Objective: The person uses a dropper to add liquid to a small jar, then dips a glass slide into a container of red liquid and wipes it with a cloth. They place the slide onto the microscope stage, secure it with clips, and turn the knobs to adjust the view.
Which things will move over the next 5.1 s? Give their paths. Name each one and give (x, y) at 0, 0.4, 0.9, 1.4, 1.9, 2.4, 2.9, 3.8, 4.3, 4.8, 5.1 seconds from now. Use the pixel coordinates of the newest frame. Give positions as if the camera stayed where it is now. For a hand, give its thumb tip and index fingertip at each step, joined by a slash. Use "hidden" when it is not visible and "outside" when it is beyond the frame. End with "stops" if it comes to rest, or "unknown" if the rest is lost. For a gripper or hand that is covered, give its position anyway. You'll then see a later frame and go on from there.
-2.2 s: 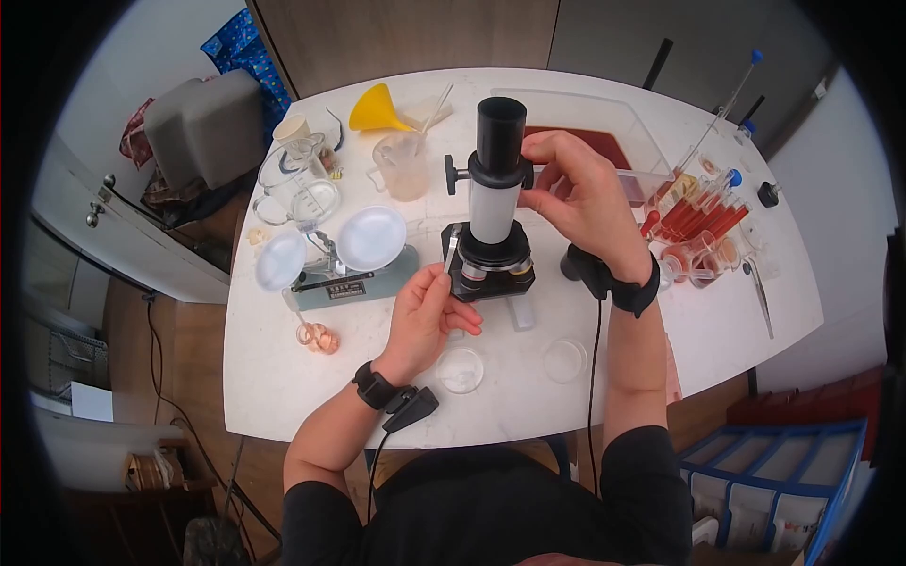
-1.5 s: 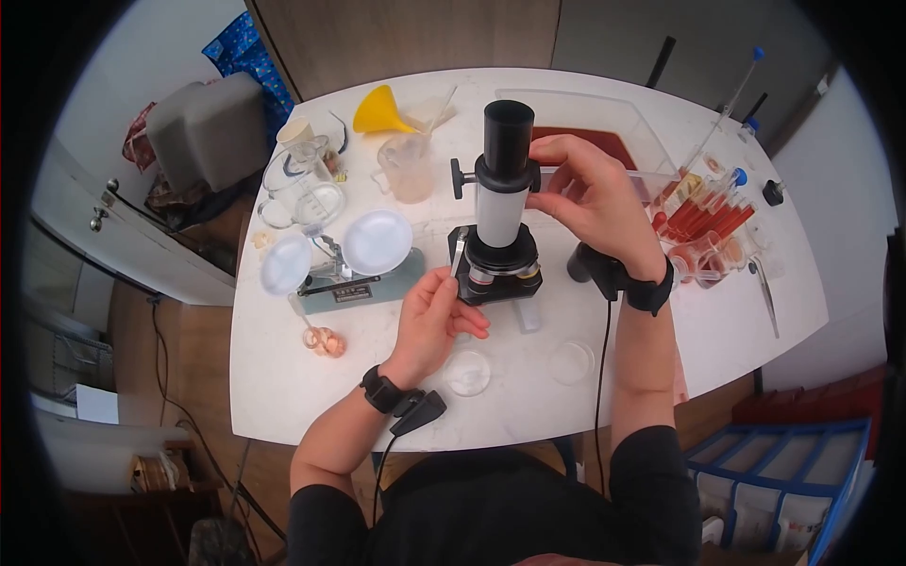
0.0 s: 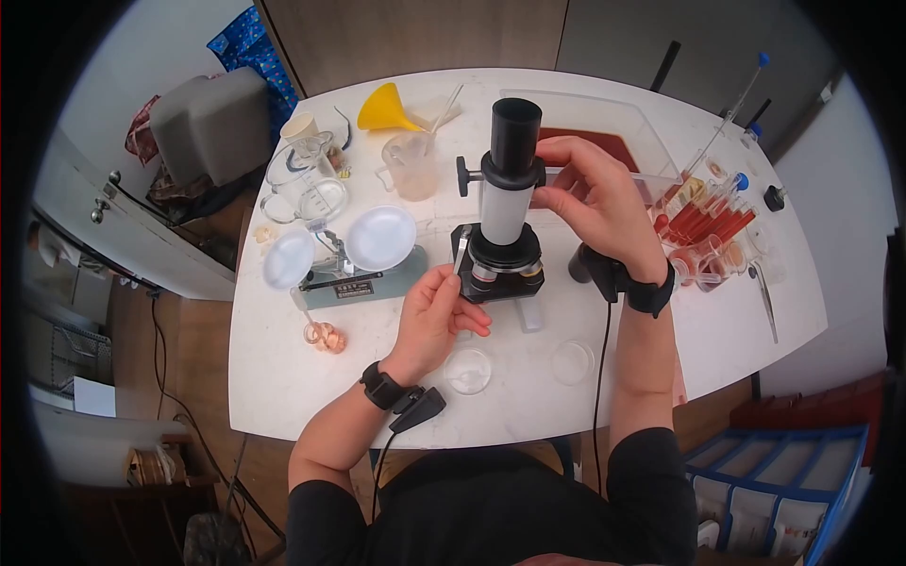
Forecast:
right hand: (538, 195)/(536, 155) (539, 186)/(534, 155) (538, 174)/(535, 159) (539, 164)/(536, 167) (534, 169)/(532, 164) (533, 193)/(534, 156) (534, 195)/(534, 156) (535, 172)/(533, 161) (532, 172)/(534, 163) (532, 183)/(535, 157) (531, 193)/(535, 156)

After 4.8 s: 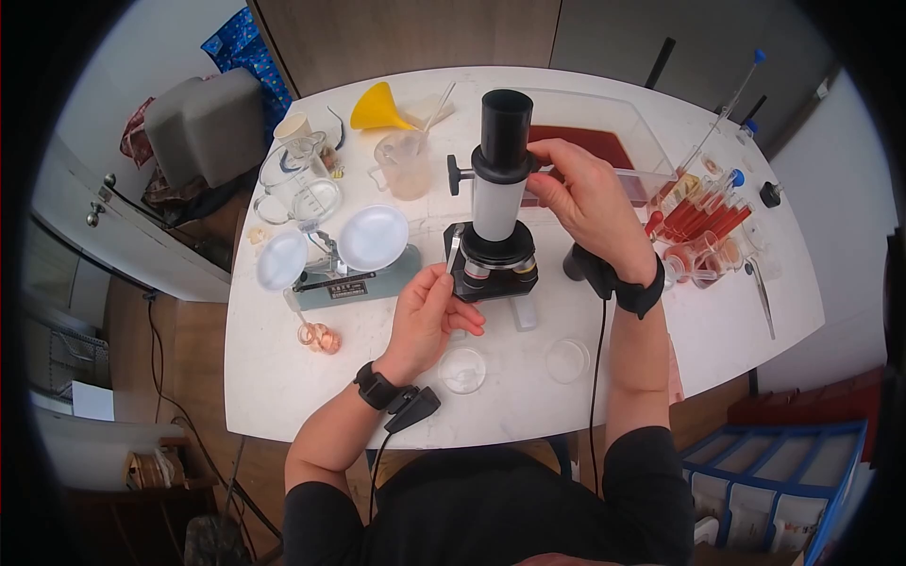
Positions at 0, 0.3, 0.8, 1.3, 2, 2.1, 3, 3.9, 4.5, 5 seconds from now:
right hand: (524, 180)/(528, 155) (523, 190)/(527, 154) (539, 172)/(535, 144) (527, 177)/(525, 154) (532, 194)/(528, 148) (532, 194)/(528, 149) (528, 177)/(527, 154) (530, 157)/(521, 169) (527, 191)/(520, 151) (527, 175)/(520, 158)

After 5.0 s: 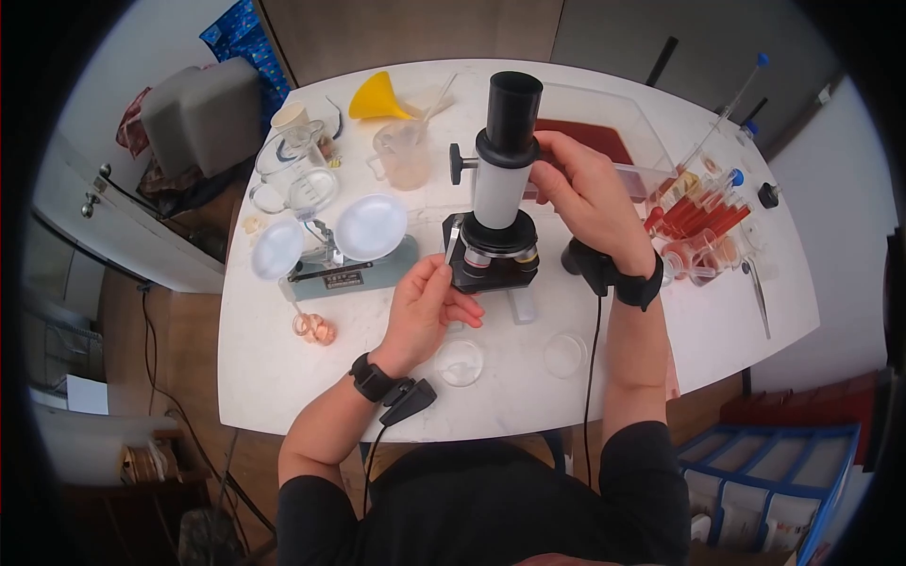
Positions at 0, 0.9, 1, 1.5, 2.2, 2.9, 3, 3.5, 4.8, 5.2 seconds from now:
right hand: (530, 166)/(523, 149) (533, 148)/(532, 174) (535, 144)/(529, 174) (533, 144)/(527, 173) (524, 173)/(524, 150) (526, 189)/(530, 147) (526, 188)/(530, 148) (524, 188)/(527, 144) (531, 187)/(532, 140) (531, 179)/(530, 143)

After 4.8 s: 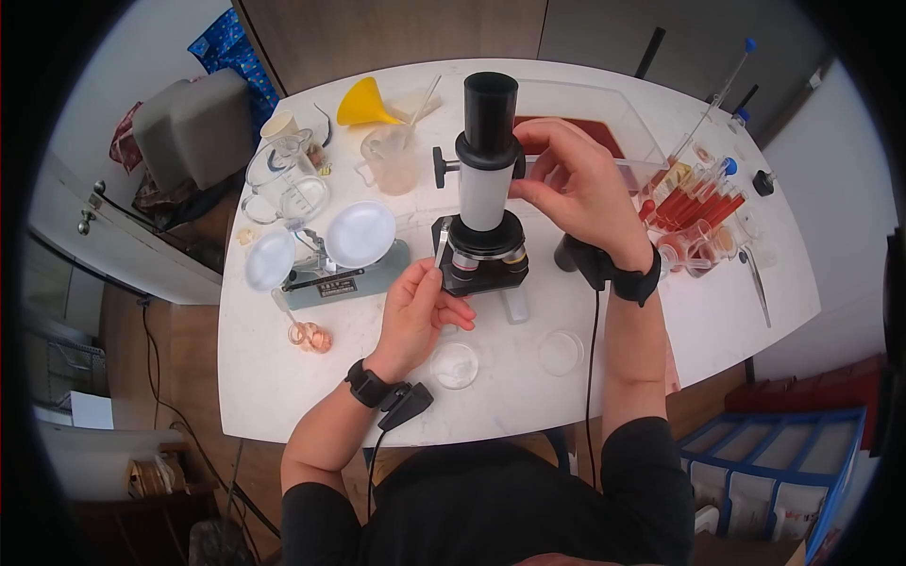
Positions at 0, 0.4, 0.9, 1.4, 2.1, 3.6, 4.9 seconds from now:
right hand: (516, 186)/(514, 139) (516, 178)/(513, 142) (514, 160)/(512, 147) (516, 150)/(515, 157) (509, 175)/(514, 143) (510, 182)/(512, 145) (512, 151)/(515, 161)

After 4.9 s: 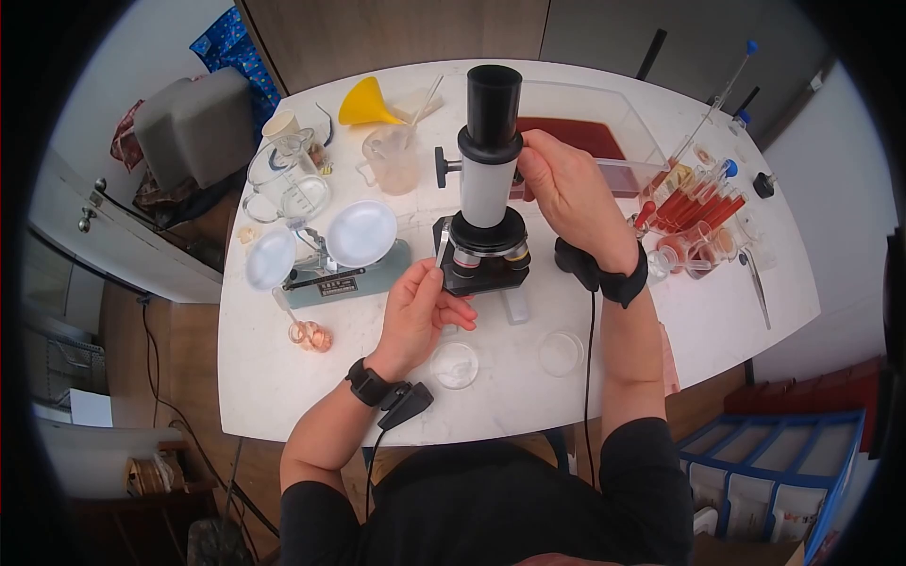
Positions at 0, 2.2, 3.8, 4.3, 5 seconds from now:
right hand: (513, 151)/(517, 162) (513, 185)/(515, 146) (511, 151)/(517, 162) (509, 167)/(515, 147) (512, 182)/(514, 144)

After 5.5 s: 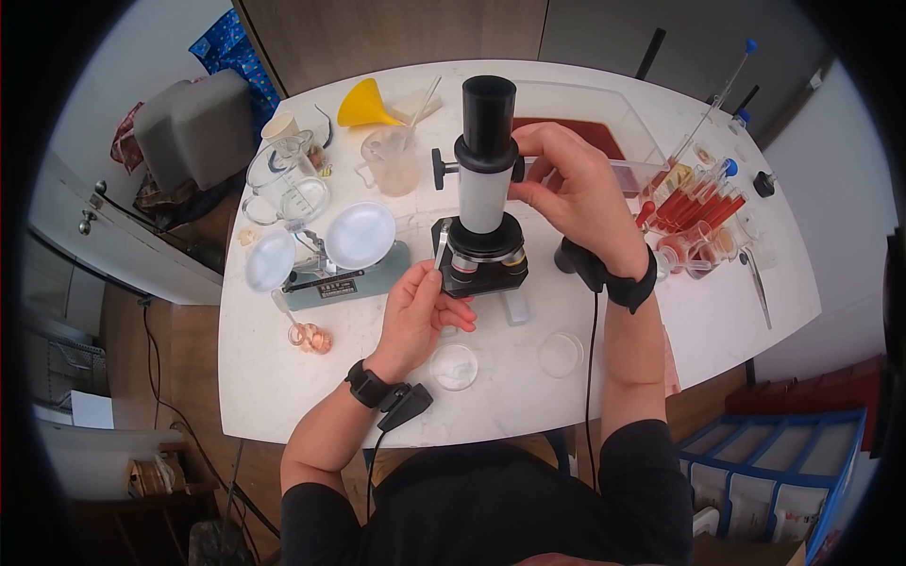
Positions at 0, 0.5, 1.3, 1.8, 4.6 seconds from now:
right hand: (510, 190)/(514, 150) (511, 188)/(514, 149) (512, 171)/(510, 147) (515, 147)/(513, 165) (507, 176)/(502, 144)

